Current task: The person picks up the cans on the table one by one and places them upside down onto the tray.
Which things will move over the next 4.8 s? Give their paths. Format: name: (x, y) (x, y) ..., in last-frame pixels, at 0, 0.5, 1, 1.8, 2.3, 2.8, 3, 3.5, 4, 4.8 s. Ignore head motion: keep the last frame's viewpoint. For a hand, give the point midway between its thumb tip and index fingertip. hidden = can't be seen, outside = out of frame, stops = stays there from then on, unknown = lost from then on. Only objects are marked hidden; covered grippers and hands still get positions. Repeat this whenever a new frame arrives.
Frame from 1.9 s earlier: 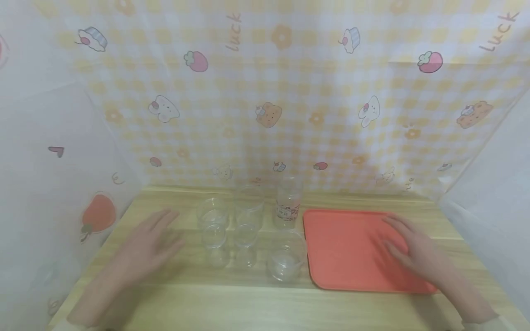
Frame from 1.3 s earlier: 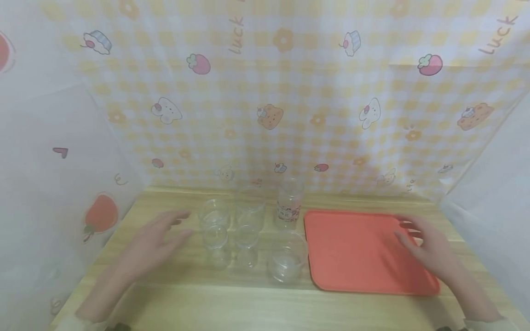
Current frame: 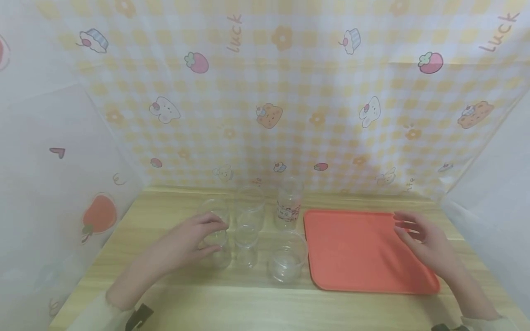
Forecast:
slim clear plastic can: (217, 246) (206, 243) (196, 236) (188, 218) (199, 214) (213, 209) (221, 207) (236, 203) (250, 197) (271, 197)
left hand: (218, 240) (205, 235) (187, 227) (169, 211) (175, 208) (187, 203) (194, 203) (209, 200) (223, 195) (247, 193)
right hand: (394, 223) (393, 222) (389, 218) (390, 216) (389, 216) (384, 212) (379, 211) (371, 207) (355, 203) (310, 201)

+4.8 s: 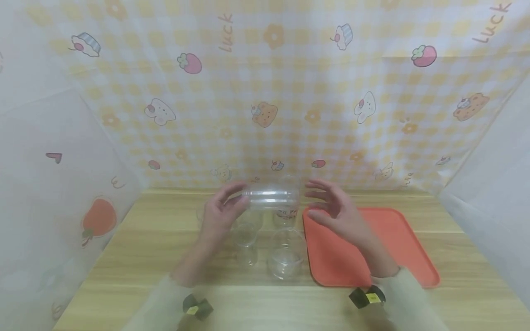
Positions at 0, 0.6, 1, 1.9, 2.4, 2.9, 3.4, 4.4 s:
slim clear plastic can: (268, 196) (277, 196) (278, 195) (299, 193) (319, 192) (338, 193) (355, 193) (382, 195)
left hand: (243, 192) (248, 191) (243, 192) (217, 201) (203, 208) (187, 211) (181, 216) (197, 222)
right hand: (306, 199) (293, 200) (295, 200) (313, 198) (334, 197) (353, 196) (370, 196) (397, 195)

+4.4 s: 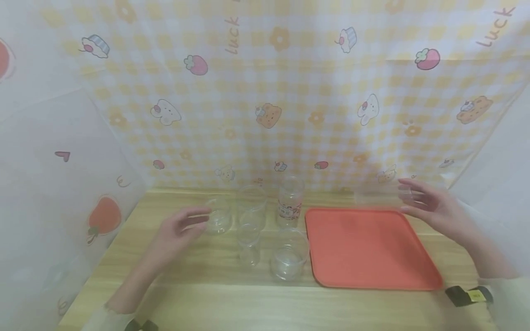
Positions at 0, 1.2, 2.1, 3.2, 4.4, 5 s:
slim clear plastic can: (385, 196) (399, 209) (403, 209) stops
slim clear plastic can: (249, 246) (249, 246) (248, 245) (248, 246) (232, 230) (215, 224)
left hand: (202, 221) (253, 235) (256, 238) (254, 238) (235, 219) (209, 215)
right hand: (400, 196) (405, 206) (401, 203) (409, 196) (413, 203) (413, 206)

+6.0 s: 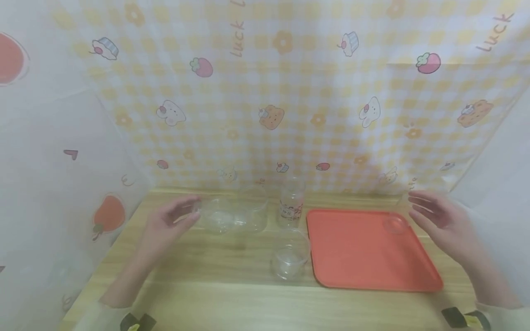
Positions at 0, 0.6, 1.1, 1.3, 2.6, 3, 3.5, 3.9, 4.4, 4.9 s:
slim clear plastic can: (219, 215) (227, 212) (234, 211) (240, 209) (266, 203) (277, 203) (284, 203) (288, 203) (297, 203) (322, 199)
left hand: (193, 208) (199, 204) (209, 204) (215, 202) (242, 197) (253, 195) (262, 195) (266, 196) (271, 200) (290, 231)
right hand: (411, 205) (398, 203) (385, 202) (380, 200) (347, 198) (338, 197) (326, 201) (315, 206) (318, 206) (341, 201)

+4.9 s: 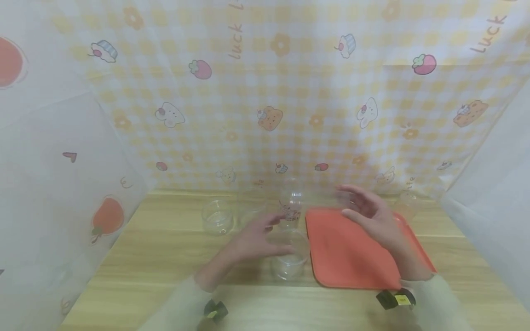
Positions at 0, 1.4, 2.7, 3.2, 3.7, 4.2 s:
slim clear plastic can: (321, 200) (354, 203) (399, 211) (416, 216) (425, 230) (422, 239)
left hand: (289, 231) (300, 250) stops
right hand: (340, 201) (376, 206) (424, 214) (444, 216) (439, 224) (424, 234)

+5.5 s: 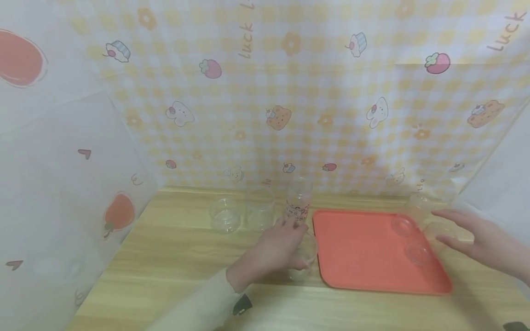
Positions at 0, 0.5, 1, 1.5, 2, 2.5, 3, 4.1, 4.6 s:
wide clear plastic can: (297, 256) (296, 254) (293, 249) (290, 243) (287, 239) (285, 235) (285, 230) (296, 223) (304, 222)
left hand: (305, 250) (306, 246) (305, 239) (302, 236) (296, 231) (288, 225) (280, 221) (277, 215) (283, 214)
right hand: (436, 228) (433, 222) (435, 217) (434, 217) (432, 217) (432, 214) (429, 210) (413, 206) (400, 206)

